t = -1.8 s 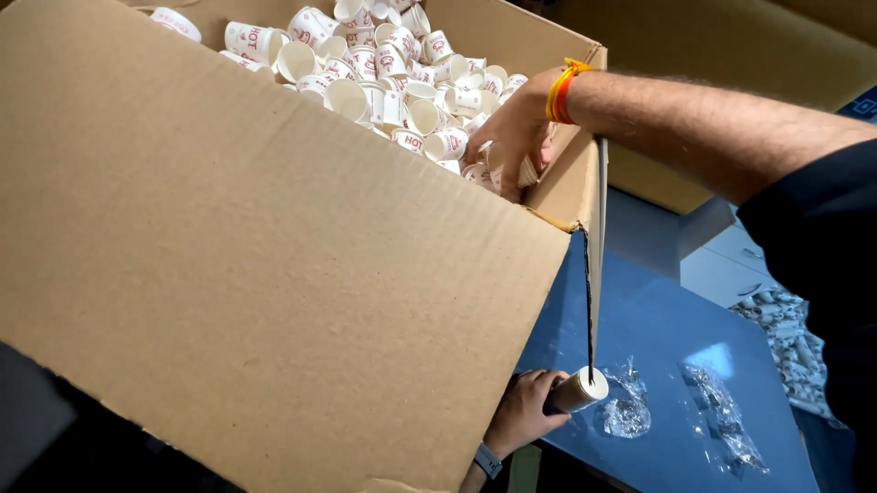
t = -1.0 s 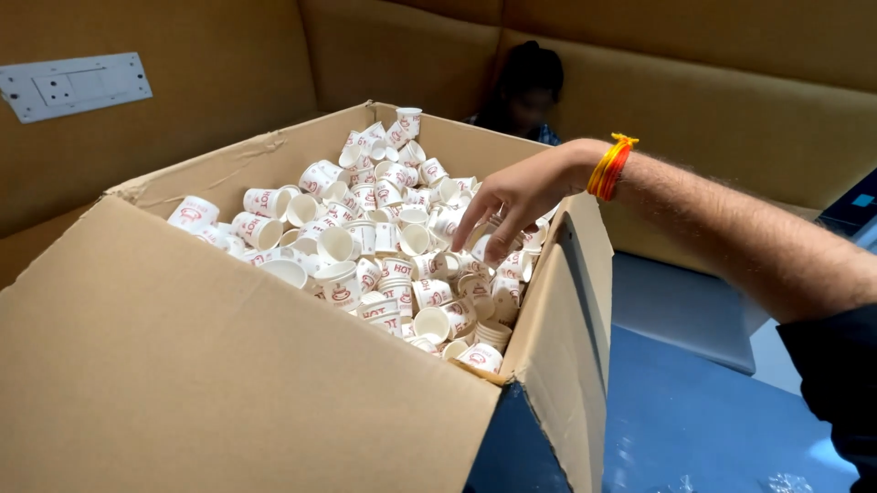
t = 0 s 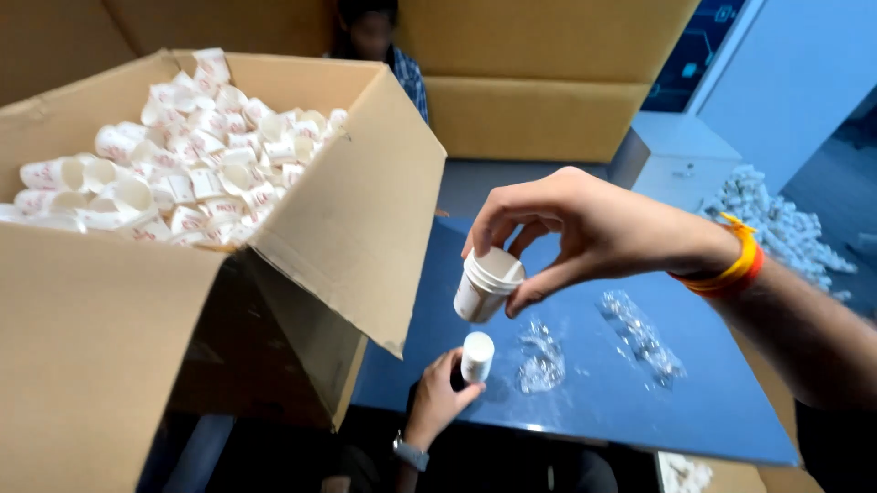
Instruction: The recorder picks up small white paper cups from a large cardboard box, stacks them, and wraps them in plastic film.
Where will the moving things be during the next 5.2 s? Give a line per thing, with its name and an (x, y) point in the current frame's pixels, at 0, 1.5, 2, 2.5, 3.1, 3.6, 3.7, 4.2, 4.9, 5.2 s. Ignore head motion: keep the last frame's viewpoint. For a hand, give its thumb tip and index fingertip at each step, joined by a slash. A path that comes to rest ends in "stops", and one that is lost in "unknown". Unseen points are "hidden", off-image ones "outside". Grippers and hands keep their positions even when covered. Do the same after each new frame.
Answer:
tall stack of white paper cups: (476, 360) (472, 357) (517, 352) (507, 345) (470, 350) (470, 350) (473, 362) (474, 345) (481, 343) (481, 343)
white paper cup with red print: (211, 66) (211, 66) (211, 66) (198, 76) (538, 288) (514, 393) (496, 359) (488, 337) hidden hidden
clear plastic sleeve: (540, 359) (540, 359) (540, 359) (540, 359) (540, 359) (540, 359) (540, 359) (540, 359) (559, 415) (518, 437)
left hand: (484, 385)/(467, 354) (475, 384)/(458, 353) (506, 374)/(502, 355) (503, 388)/(491, 357) (491, 397)/(441, 333) (533, 404)/(526, 365) (514, 368)/(506, 334) (508, 349)/(503, 325) (549, 427)/(541, 397) (491, 422)/(490, 418)
right hand: (514, 313)/(469, 258) (308, 131)/(312, 108) (206, 136)/(186, 97) (194, 107)/(191, 92) (539, 287)/(533, 265) (593, 401)/(550, 365) (597, 396)/(576, 364) (559, 386)/(581, 365) (592, 408)/(583, 398) (563, 421)/(555, 399)

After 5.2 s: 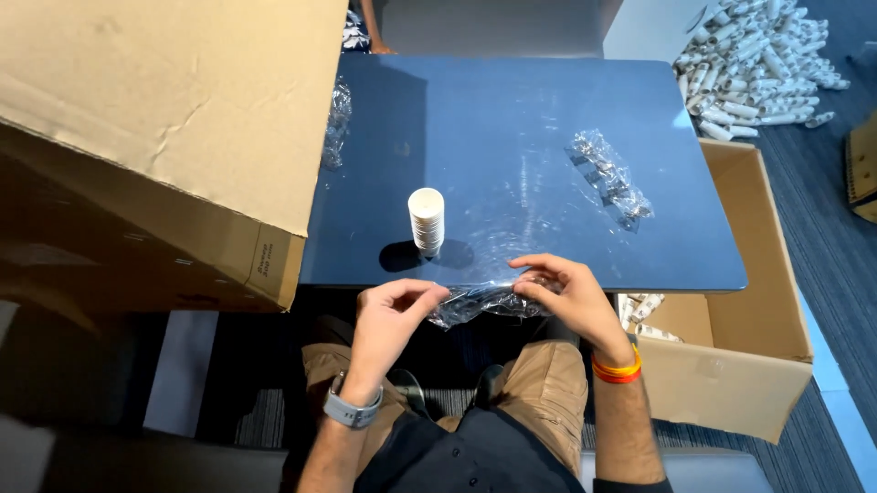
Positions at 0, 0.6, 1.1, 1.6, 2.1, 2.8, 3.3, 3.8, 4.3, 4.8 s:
tall stack of white paper cups: (428, 223) (428, 223) (428, 223) (428, 223) (428, 223) (428, 223) (450, 217) (460, 252) (458, 258) (448, 271)
clear plastic sleeve: (482, 301) (462, 313) (453, 295) (409, 353) (440, 345) (417, 312) (411, 307) (431, 307) (428, 307) (429, 317)
left hand: (441, 294)/(442, 290) (420, 332)/(422, 312) (412, 315)/(406, 305) (434, 360)/(427, 319) (450, 341)/(436, 291) (434, 323)/(412, 291) (432, 322)/(408, 284) (452, 314)/(426, 272) (453, 309)/(428, 264) (455, 317)/(434, 266)
right hand: (521, 284)/(513, 263) (484, 280)/(473, 285) (427, 334)/(436, 305) (435, 348)/(437, 339) (477, 344)/(477, 328) (423, 271)/(433, 245) (427, 241)/(471, 174) (433, 287)/(484, 195) (432, 296)/(482, 199) (422, 311)/(472, 223)

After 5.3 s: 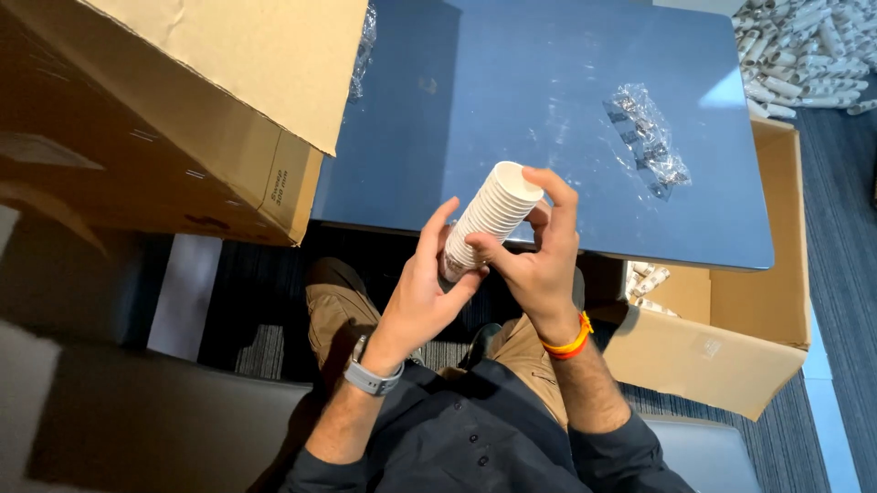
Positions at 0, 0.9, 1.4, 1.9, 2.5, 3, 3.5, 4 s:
tall stack of white paper cups: (489, 218) (456, 240) (450, 259) (439, 283) (461, 232) (445, 235) (449, 249) (444, 240)
clear plastic sleeve: (454, 264) (451, 270) (433, 271) (415, 272) (462, 219) (443, 224) (453, 245) (447, 239)
left hand: (478, 277)/(450, 200) (485, 263)/(423, 188) (479, 264)/(419, 190) (492, 324)/(497, 272) (458, 286)/(445, 256) (448, 286)/(435, 284) (433, 282)/(447, 255) (441, 277)/(441, 262)
right hand: (466, 240)/(523, 172) (465, 256)/(466, 223) (459, 275)/(451, 264) (481, 298)/(468, 256) (473, 284)/(484, 261) (474, 282)/(480, 278) (456, 293)/(459, 269) (449, 292)/(457, 280)

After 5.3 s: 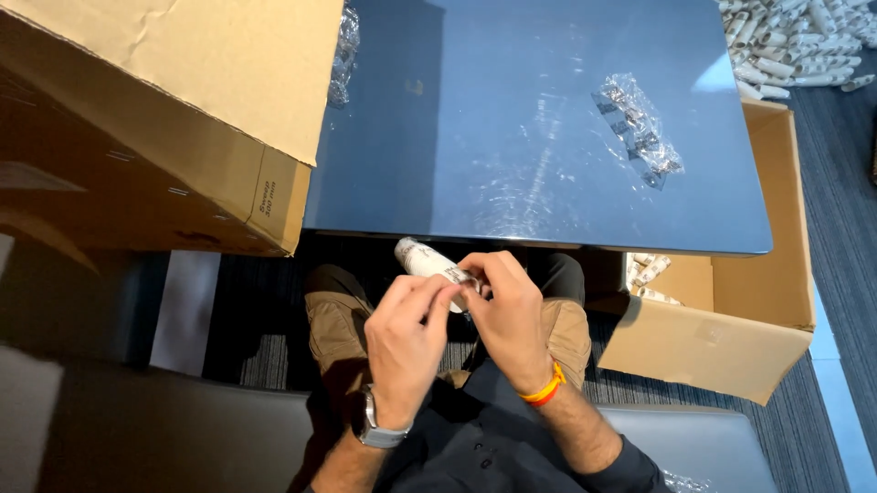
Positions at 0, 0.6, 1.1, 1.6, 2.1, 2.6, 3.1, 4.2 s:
tall stack of white paper cups: (436, 271) (442, 279) (471, 306) (485, 302) (493, 300) (466, 313) (456, 313) (470, 307)
clear plastic sleeve: (433, 268) (438, 276) (471, 306) (485, 302) (492, 302) (466, 313) (456, 311) (467, 316)
left hand: (456, 289)/(450, 280) (478, 304)/(470, 296) (502, 330)/(486, 263) (497, 339)/(501, 275) (486, 300)/(491, 282) (446, 302)/(460, 294) (460, 312)/(457, 297) (462, 300)/(475, 284)
right hand: (460, 278)/(464, 261) (477, 295)/(474, 276) (489, 291)/(488, 274) (510, 283)/(502, 275) (530, 289)/(523, 269) (505, 307)/(505, 296) (478, 311)/(475, 295) (494, 318)/(492, 303)

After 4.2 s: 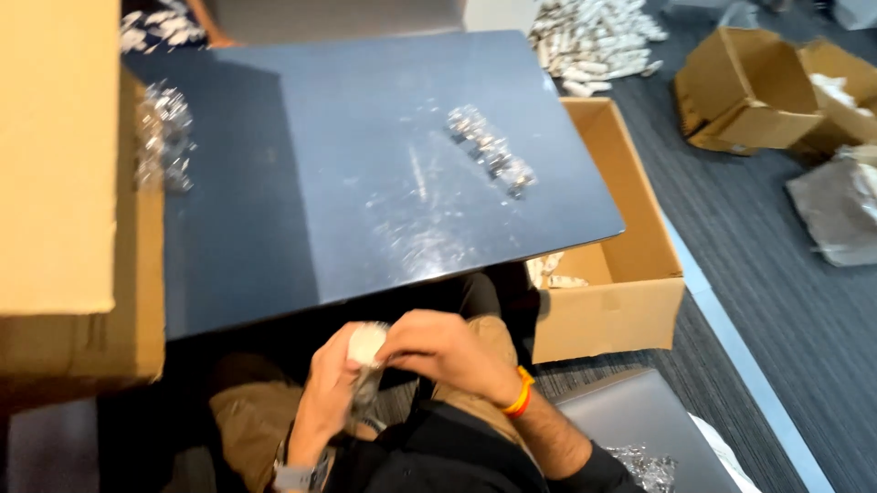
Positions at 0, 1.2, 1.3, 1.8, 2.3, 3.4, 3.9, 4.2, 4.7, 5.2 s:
tall stack of white paper cups: (366, 363) (362, 394) (355, 395) (359, 394) (362, 363) (413, 334) (460, 323) (601, 310) (578, 281) (575, 290)
clear plastic sleeve: (364, 373) (363, 397) (356, 401) (358, 402) (362, 361) (416, 329) (458, 323) (596, 312) (576, 282) (575, 290)
left hand: (356, 358)/(371, 335) (333, 342)/(342, 331) (334, 350)/(318, 325) (354, 368)/(349, 344) (356, 371)/(337, 353) (404, 332)/(415, 301) (405, 308)/(400, 286) (391, 286)/(383, 286) (386, 264)/(381, 281) (392, 262)/(386, 279)
right hand: (390, 367)/(383, 353) (340, 389)/(341, 340) (339, 399)/(339, 346) (365, 420)/(374, 398) (367, 391)/(360, 320) (420, 360)/(419, 314) (461, 346)/(464, 298) (610, 319)/(617, 284) (571, 282)/(596, 275) (579, 295)/(592, 285)

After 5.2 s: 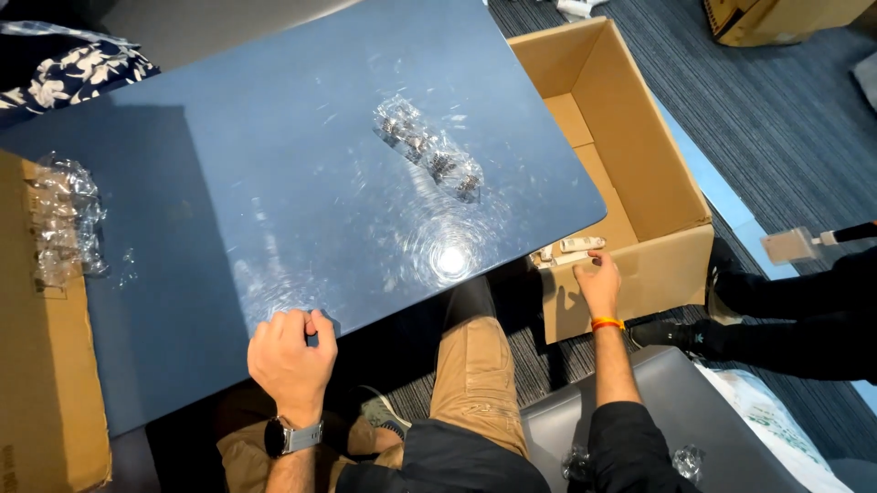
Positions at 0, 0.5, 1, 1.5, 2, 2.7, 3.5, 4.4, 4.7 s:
left hand: (315, 312)/(310, 335) (286, 342)/(268, 355) (246, 348)/(235, 361) (248, 349)/(235, 373) (247, 345)/(234, 367) (245, 341)/(232, 363) (242, 338)/(233, 362) (291, 341)/(246, 297) (294, 340)/(258, 295)
right hand: (575, 268)/(590, 254) (589, 234)/(599, 227) (37, 365)/outside outside outside outside outside (278, 328)/(281, 274) (284, 327)/(282, 269)

